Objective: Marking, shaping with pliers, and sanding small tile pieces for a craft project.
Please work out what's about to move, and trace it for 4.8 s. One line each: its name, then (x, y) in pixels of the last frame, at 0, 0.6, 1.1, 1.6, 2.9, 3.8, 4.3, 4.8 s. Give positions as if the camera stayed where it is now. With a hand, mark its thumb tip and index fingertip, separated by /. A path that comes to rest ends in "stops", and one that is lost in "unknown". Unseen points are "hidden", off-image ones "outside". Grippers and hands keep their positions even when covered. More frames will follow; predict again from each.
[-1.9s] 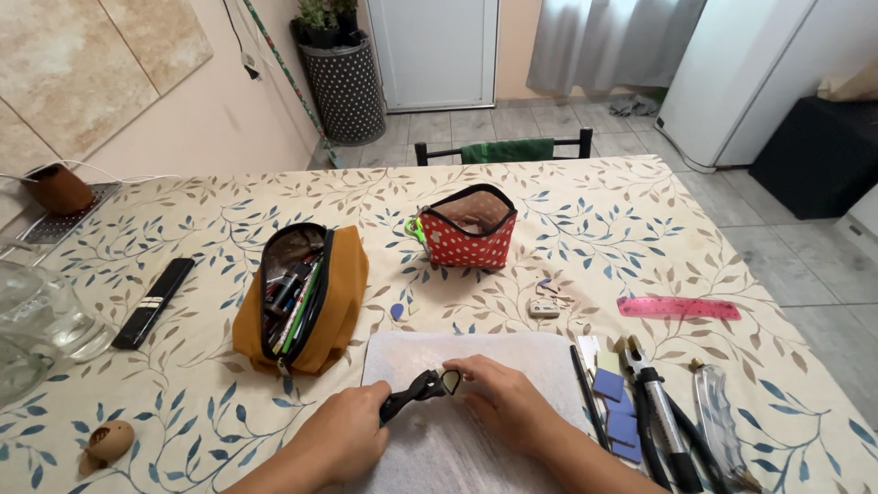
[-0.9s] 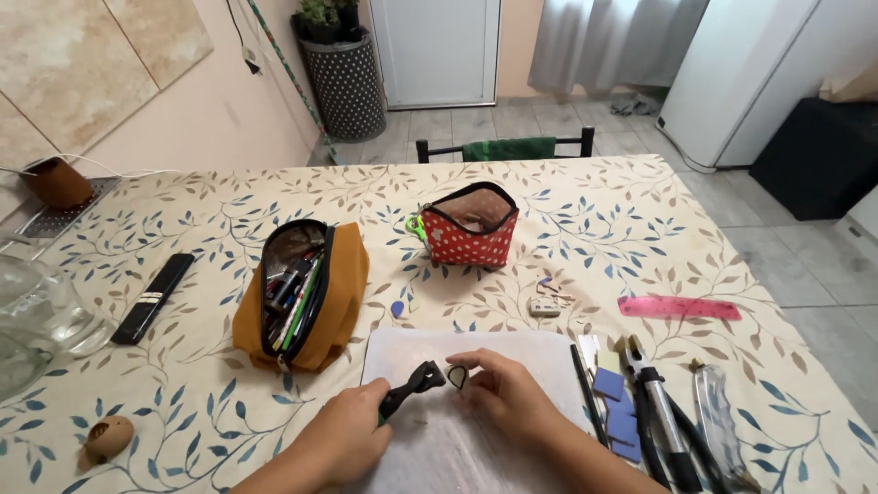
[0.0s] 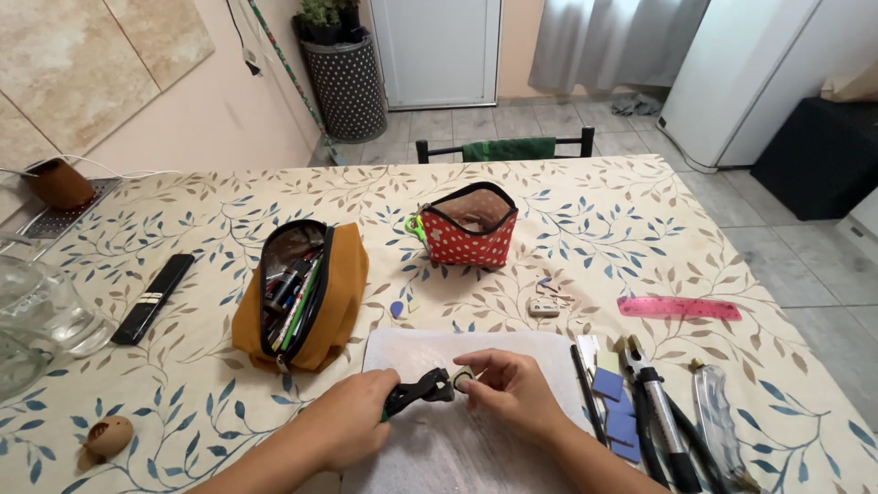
right hand: (460, 385)/(453, 366) (459, 388)/(453, 366) (460, 383)/(457, 371) (460, 385)/(449, 371) (465, 384)/(456, 379) (467, 383)/(453, 375) (461, 388)/(459, 350) (461, 387)/(470, 341)

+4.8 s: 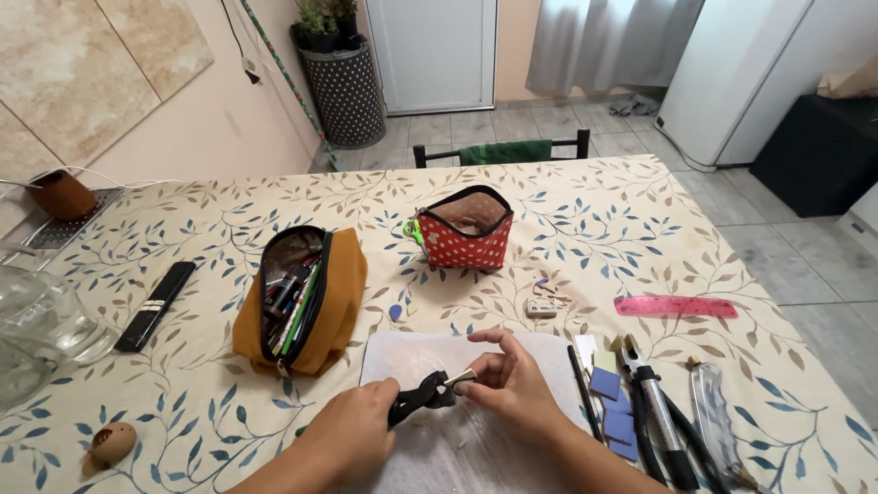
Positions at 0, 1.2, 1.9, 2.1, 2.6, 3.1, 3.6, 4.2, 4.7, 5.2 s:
right hand: (459, 388)/(468, 342) (460, 387)/(455, 368) (463, 384)/(474, 364) (461, 383)/(464, 368) (460, 387)/(455, 369) stops

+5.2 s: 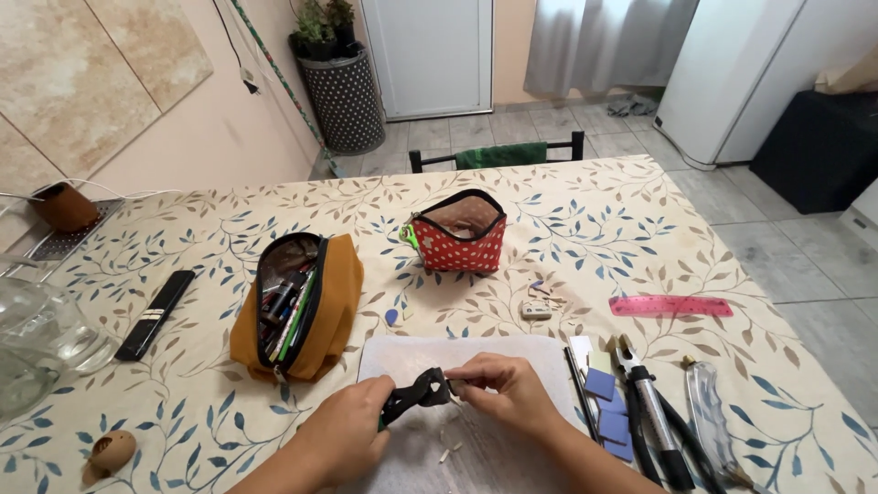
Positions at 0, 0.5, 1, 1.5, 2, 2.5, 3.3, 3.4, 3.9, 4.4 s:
small pale teardrop-marked tile: (453, 387) (452, 388) (453, 389) (455, 377) (456, 380) (455, 376) (455, 377) (456, 378) (463, 370) (464, 376)
right hand: (455, 388)/(444, 373) (455, 389)/(442, 375) (454, 390)/(441, 376) (459, 381)/(450, 366) (462, 380)/(454, 369) (463, 378)/(455, 366) stops

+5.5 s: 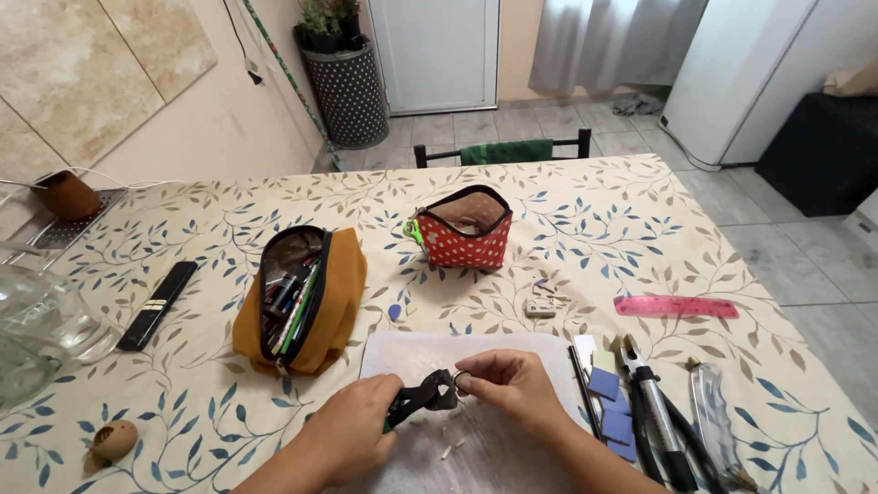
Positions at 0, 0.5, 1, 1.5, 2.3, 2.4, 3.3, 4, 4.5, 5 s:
green-handled tile nippers: (409, 398) (410, 397) (410, 398) (405, 402) (407, 400) (406, 400) (406, 402) (297, 422) (259, 444) (233, 447)
small pale teardrop-marked tile: (461, 381) (460, 382) (460, 385) (459, 385) (457, 388) (457, 388) (456, 387) (475, 346) hidden hidden
left hand: (388, 432)/(395, 410) (388, 431)/(392, 412) (387, 432)/(390, 414) (384, 436)/(389, 416) (380, 433)/(386, 413) (379, 433)/(385, 414) (377, 431)/(381, 416) (325, 443)/(307, 403) (337, 452)/(324, 418) (370, 455)/(360, 445)
right hand: (461, 384)/(456, 369) (459, 386)/(455, 372) (459, 388)/(455, 374) (460, 386)/(455, 372) (457, 391)/(451, 378) (457, 391)/(452, 379) (458, 393)/(450, 379) (478, 354)/(473, 336) (568, 408)/(596, 438) (581, 441)/(615, 456)

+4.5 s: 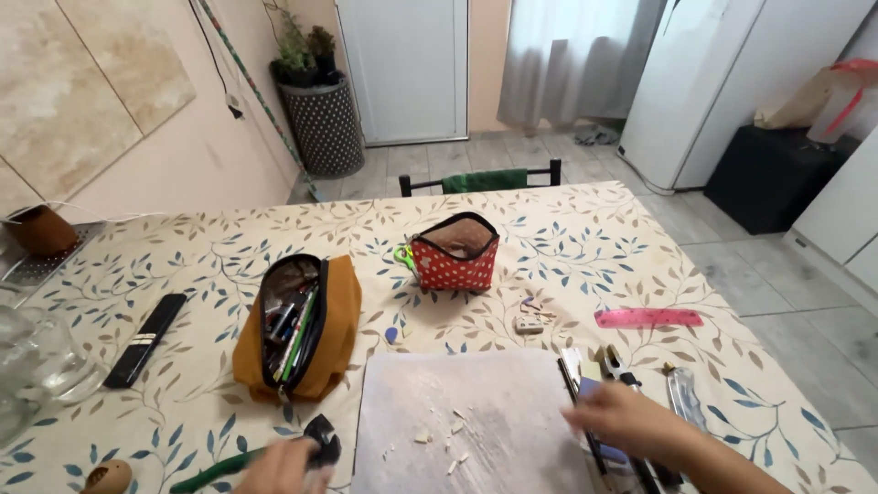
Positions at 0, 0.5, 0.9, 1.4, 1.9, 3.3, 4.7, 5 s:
white sandpaper sheet: (469, 434) (473, 433) (492, 430) (593, 299) (588, 257) (462, 442) stops
left hand: (339, 470)/(324, 438) (375, 469)/(363, 462) (389, 437)/(380, 447) (497, 284)/(492, 281) (507, 270)/(506, 268) (362, 473)/(344, 477) (408, 438)/(407, 404) (445, 432)/(440, 421)
right hand: (560, 410)/(588, 436) (573, 442)/(605, 453) (589, 422)/(624, 426) (693, 326)/(712, 345) (631, 295)/(638, 317) (551, 399)/(536, 417) (450, 428)/(453, 427) (444, 434)/(449, 433)

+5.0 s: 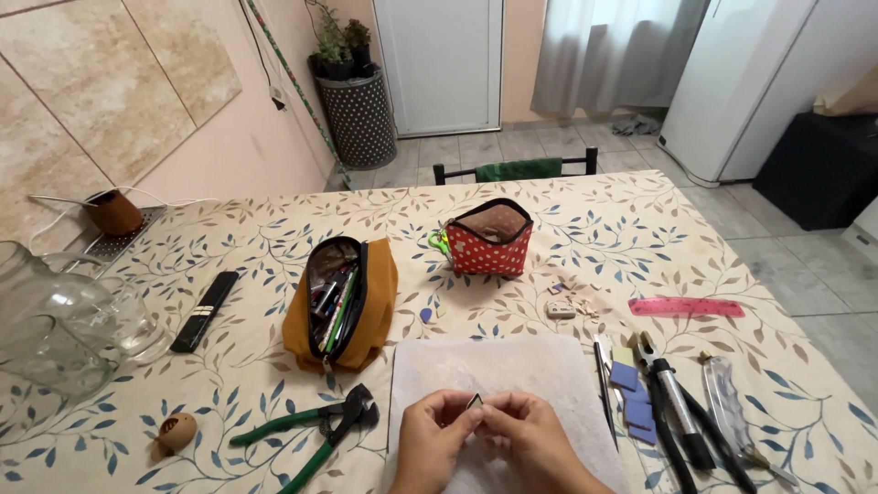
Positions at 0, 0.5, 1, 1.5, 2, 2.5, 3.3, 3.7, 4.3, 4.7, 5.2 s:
small pale teardrop-marked tile: (476, 405) (479, 411) (484, 404) (486, 398) (489, 391) (484, 383) (487, 379) (489, 379) (493, 378) (491, 368) hidden
left hand: (481, 409)/(476, 400) (459, 390)/(475, 406) (478, 389)/(478, 394) (482, 387)/(485, 389) (481, 385)/(491, 389) (471, 366)/(487, 372) (477, 369)/(482, 382) (485, 376)/(490, 374) (488, 372)/(491, 383) (494, 369)/(493, 361) (545, 451)/(526, 447)
right hand: (480, 412)/(484, 412) (482, 413)/(484, 417) (485, 401)/(489, 408) (490, 374)/(503, 403) (492, 376)/(491, 401) (495, 383)/(484, 408) (495, 379)/(494, 413) (498, 374)/(493, 409) (500, 374)/(497, 412) (513, 365)/(478, 391) (547, 427)/(542, 378)

